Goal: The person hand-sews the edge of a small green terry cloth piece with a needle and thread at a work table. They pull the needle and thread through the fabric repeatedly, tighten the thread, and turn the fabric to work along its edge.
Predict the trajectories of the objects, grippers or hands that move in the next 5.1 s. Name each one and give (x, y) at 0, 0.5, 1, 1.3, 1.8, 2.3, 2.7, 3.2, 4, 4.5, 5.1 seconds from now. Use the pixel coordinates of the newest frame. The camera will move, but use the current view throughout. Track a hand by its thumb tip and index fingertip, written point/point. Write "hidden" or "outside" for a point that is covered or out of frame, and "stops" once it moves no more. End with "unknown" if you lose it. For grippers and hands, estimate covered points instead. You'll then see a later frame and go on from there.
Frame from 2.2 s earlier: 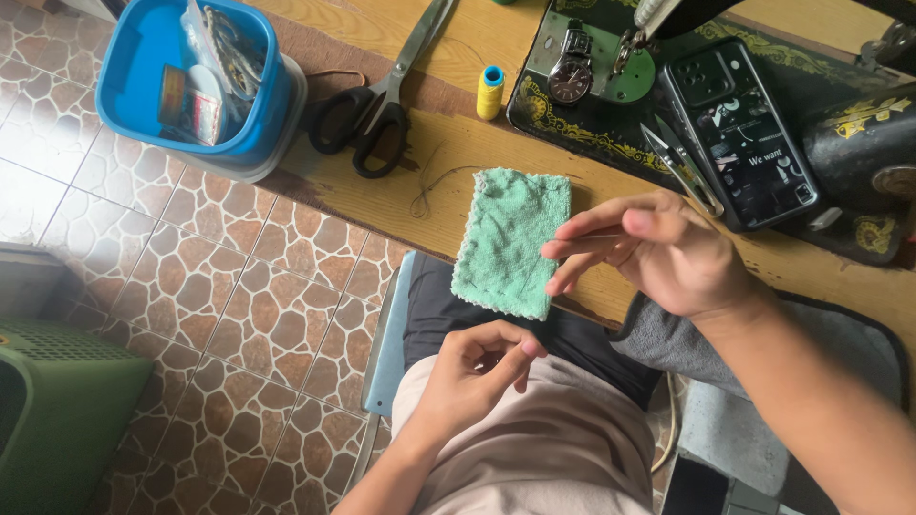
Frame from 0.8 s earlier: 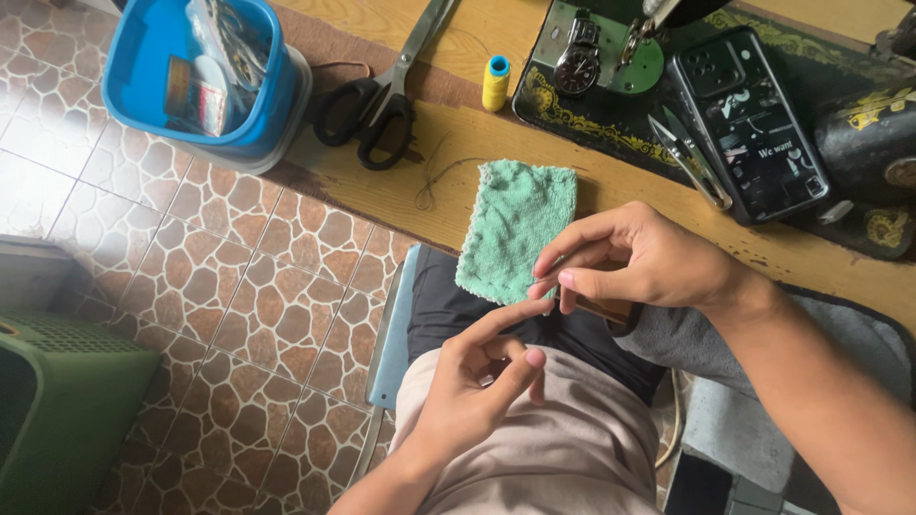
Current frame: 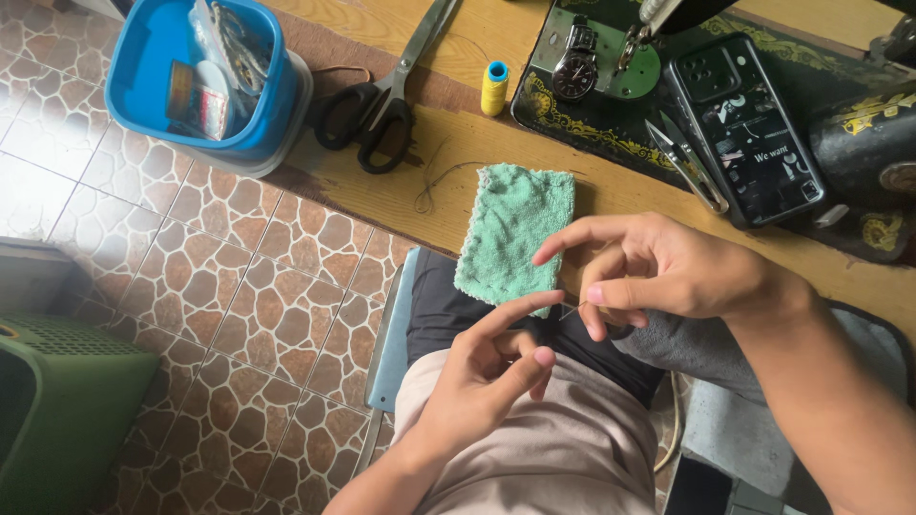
sewing needle with thread: (572, 306) (569, 309) (591, 296) (590, 298) (579, 306) (564, 318) (559, 304) (536, 292) (537, 298) (520, 300) (521, 300)
left hand: (551, 358)/(558, 297) (556, 341)/(568, 347) (559, 328)/(590, 320) (554, 327)/(588, 300) (523, 291)/(552, 293) (523, 294)/(531, 295) (507, 317)/(509, 330) (518, 311)/(521, 330) (513, 318)/(510, 336) (513, 320)/(513, 331) (516, 322)/(509, 338)
right hand: (597, 302)/(539, 262) (589, 300)/(568, 274) (616, 290)/(611, 276) (616, 296)/(615, 280) (599, 324)/(554, 295) (585, 339)/(574, 338) (584, 321)/(573, 317) (554, 297)/(543, 289) (561, 299)/(558, 305) (536, 302)/(531, 298) (533, 305)/(540, 304)

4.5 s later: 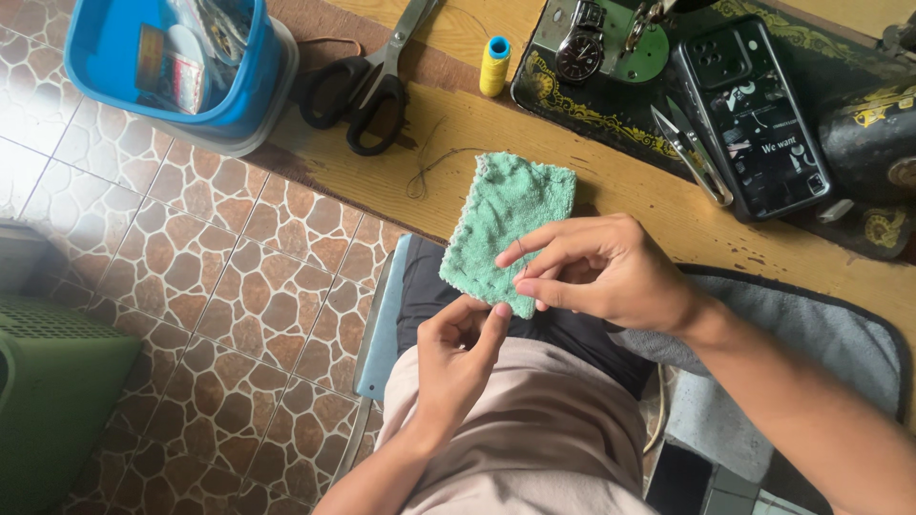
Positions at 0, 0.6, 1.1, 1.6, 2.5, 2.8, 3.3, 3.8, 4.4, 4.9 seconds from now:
left hand: (505, 307)/(504, 318) (508, 310)/(500, 326) (501, 309)/(494, 320) (498, 311)/(486, 312) (493, 302)/(488, 307) (495, 300)/(488, 302) (488, 301)/(481, 300) stops

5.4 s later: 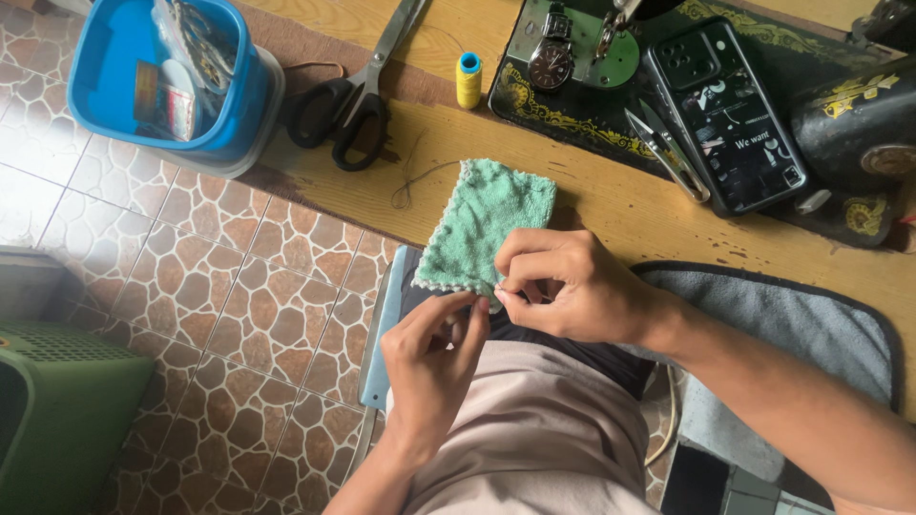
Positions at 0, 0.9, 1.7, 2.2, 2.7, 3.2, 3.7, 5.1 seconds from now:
left hand: (483, 305)/(472, 298) (482, 317)/(477, 305) (477, 320)/(489, 302) (480, 317)/(490, 296) (492, 315)/(492, 302) (482, 312)/(490, 297) (488, 307)/(478, 297) (486, 305)/(481, 295)
right hand: (501, 299)/(519, 296) (503, 298)/(514, 292) (499, 297)/(492, 288) (503, 294)/(497, 283) (502, 283)/(501, 278) (497, 291)/(495, 282) (518, 272)/(516, 262) (529, 312)/(534, 311)

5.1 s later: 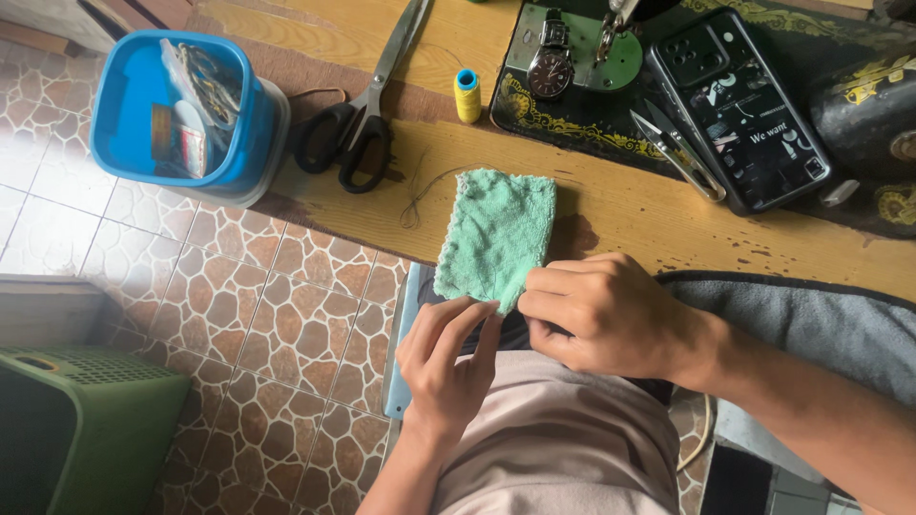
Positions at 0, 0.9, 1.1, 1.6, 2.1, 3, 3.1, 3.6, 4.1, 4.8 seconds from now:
sewing needle with thread: hidden (524, 348) (526, 360) (533, 358) (539, 322) (561, 326) (563, 325) (601, 225) (598, 264) hidden
left hand: (494, 312)/(487, 303) (480, 304)/(470, 283) (480, 303)/(471, 282) (487, 307)/(476, 286) (487, 310)/(484, 290) (477, 302)/(468, 292) (479, 303)/(468, 292) (482, 299)/(468, 286) (490, 304)/(482, 291) (542, 313)/(513, 232)
right hand: (537, 318)/(541, 317) (555, 343)/(564, 338) (559, 365)/(560, 358) (570, 367)/(568, 358) (566, 311)/(565, 311) (576, 310)/(572, 321) (580, 310)/(580, 320) (602, 224)/(607, 231) (606, 261)/(591, 270) (582, 260)/(580, 281)

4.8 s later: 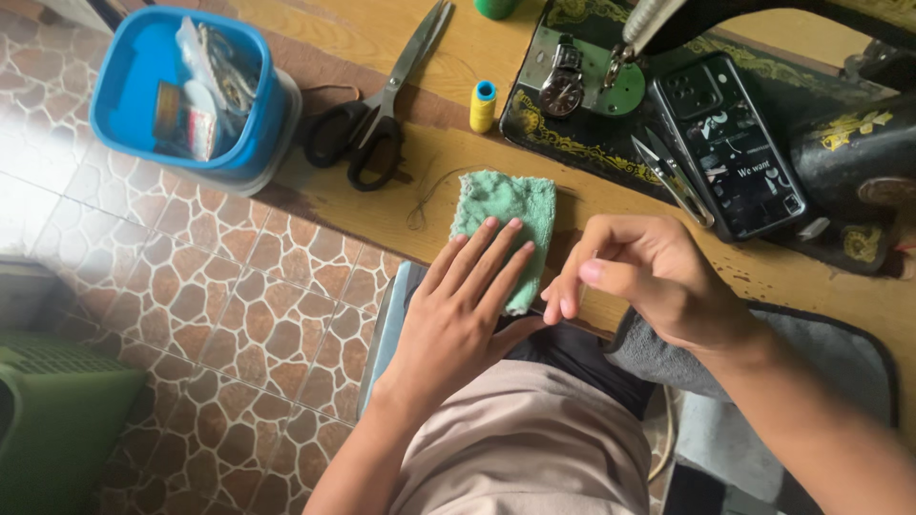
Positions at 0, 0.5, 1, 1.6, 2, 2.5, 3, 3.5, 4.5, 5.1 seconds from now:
sewing needle with thread: hidden hidden (627, 293) (614, 321) (610, 325) (599, 335) (581, 327) (580, 334) hidden hidden
left hand: (541, 322)/(522, 242) (558, 367)/(519, 231) (569, 342)/(555, 266) (586, 342)/(579, 316) (580, 342)/(577, 326) (575, 339)/(570, 325) (572, 339)/(567, 325) (562, 350)/(561, 334) (534, 256)/(532, 185) (533, 251)/(535, 182)
right hand: (589, 272)/(585, 292) (608, 254)/(613, 250) (676, 292)/(669, 295) (653, 316)/(649, 313) (646, 318)/(641, 316) (622, 320)/(617, 307) (578, 321)/(590, 306) (593, 338)/(592, 327) (591, 356)/(577, 374) (589, 382)/(584, 389)

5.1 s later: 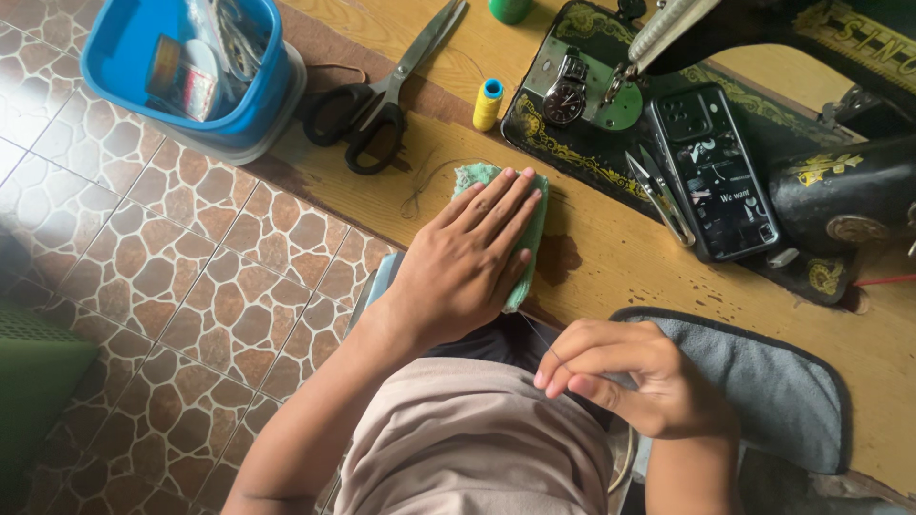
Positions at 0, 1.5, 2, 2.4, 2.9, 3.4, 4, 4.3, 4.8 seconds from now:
small green terry cloth: (494, 235) (494, 238) (494, 238) (496, 238) (491, 242) (477, 246) (480, 250) stops
left hand: (526, 255)/(534, 189) (531, 259)/(532, 191) (528, 259)/(533, 190) (526, 258)/(533, 187) (530, 263)/(529, 191) (522, 257)/(494, 193) (524, 265)/(511, 192) (528, 266)/(515, 195) (528, 261)/(520, 191)
right hand: (571, 385)/(565, 392) (589, 388)/(571, 402) (599, 434)/(574, 439) (590, 450)/(569, 454) (559, 398)/(540, 391) (579, 317)/(567, 292) (562, 337)/(563, 325) (574, 324)/(575, 321) (587, 337)/(579, 332)

